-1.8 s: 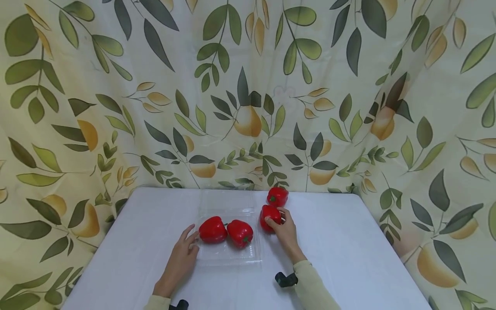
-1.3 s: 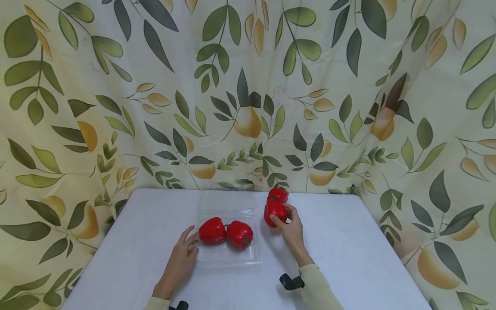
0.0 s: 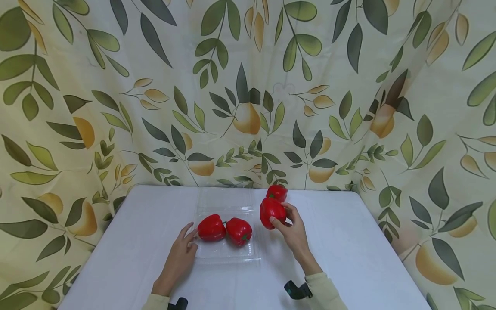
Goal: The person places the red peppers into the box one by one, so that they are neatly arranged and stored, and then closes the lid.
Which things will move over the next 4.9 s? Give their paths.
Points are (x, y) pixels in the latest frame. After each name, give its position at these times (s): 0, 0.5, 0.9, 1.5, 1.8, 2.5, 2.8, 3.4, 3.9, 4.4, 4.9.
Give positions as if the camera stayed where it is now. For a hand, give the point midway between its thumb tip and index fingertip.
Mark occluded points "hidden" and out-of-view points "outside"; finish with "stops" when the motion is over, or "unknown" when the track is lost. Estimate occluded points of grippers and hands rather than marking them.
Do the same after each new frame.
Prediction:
red bell pepper: (272, 213) (269, 215) (264, 217) (257, 220) (252, 223) (243, 230) (240, 233) (229, 241) (224, 243) stops
right hand: (284, 211) (281, 214) (276, 215) (269, 219) (265, 222) (257, 228) (252, 231) (241, 237) (235, 240) stops

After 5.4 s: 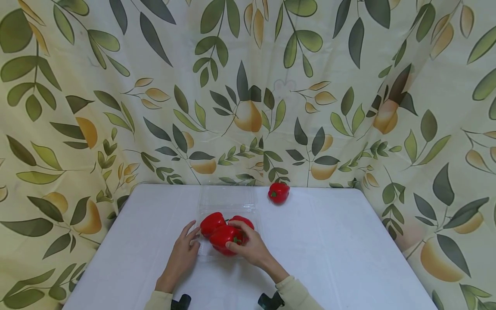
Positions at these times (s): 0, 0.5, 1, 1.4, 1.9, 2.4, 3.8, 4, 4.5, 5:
red bell pepper: (225, 239) (224, 239) (225, 239) (227, 238) (223, 238) (218, 239) (214, 243) stops
right hand: (236, 234) (234, 235) (237, 236) (234, 235) (231, 235) (225, 237) (221, 242) stops

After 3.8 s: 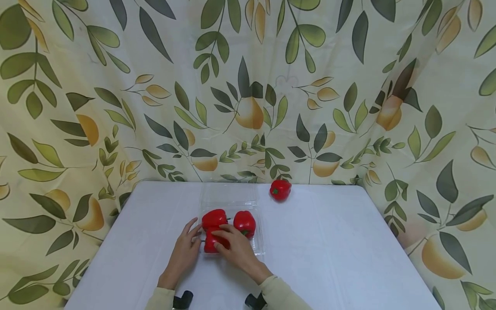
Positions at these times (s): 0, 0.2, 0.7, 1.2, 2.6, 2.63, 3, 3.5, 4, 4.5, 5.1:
right hand: (223, 240) (222, 239) (224, 241) (222, 241) (273, 212) (274, 212) (284, 209) (291, 205) (296, 198) (295, 193) (291, 188)

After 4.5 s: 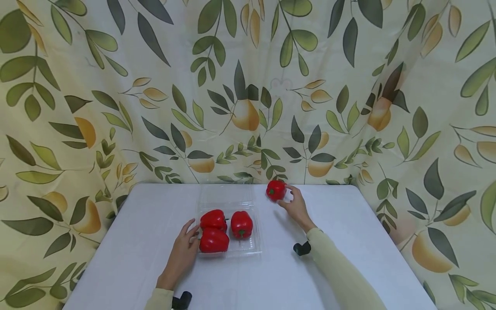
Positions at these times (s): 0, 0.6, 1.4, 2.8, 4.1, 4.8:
red bell pepper: (276, 189) (276, 189) (279, 188) (283, 195) (279, 205) (275, 209)
right hand: (291, 193) (287, 188) (288, 189) (292, 196) (289, 208) (285, 210)

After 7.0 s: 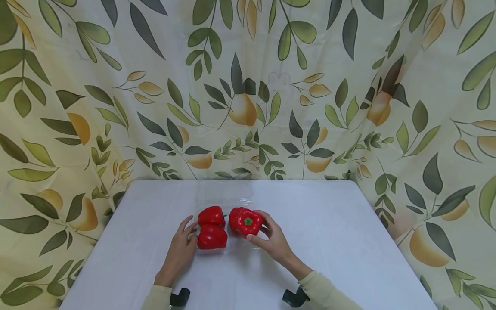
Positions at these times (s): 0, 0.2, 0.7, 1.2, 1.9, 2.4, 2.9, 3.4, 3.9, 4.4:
red bell pepper: (249, 223) (243, 224) (236, 229) (233, 231) (237, 231) stops
right hand: (258, 223) (254, 225) (245, 228) (242, 229) stops

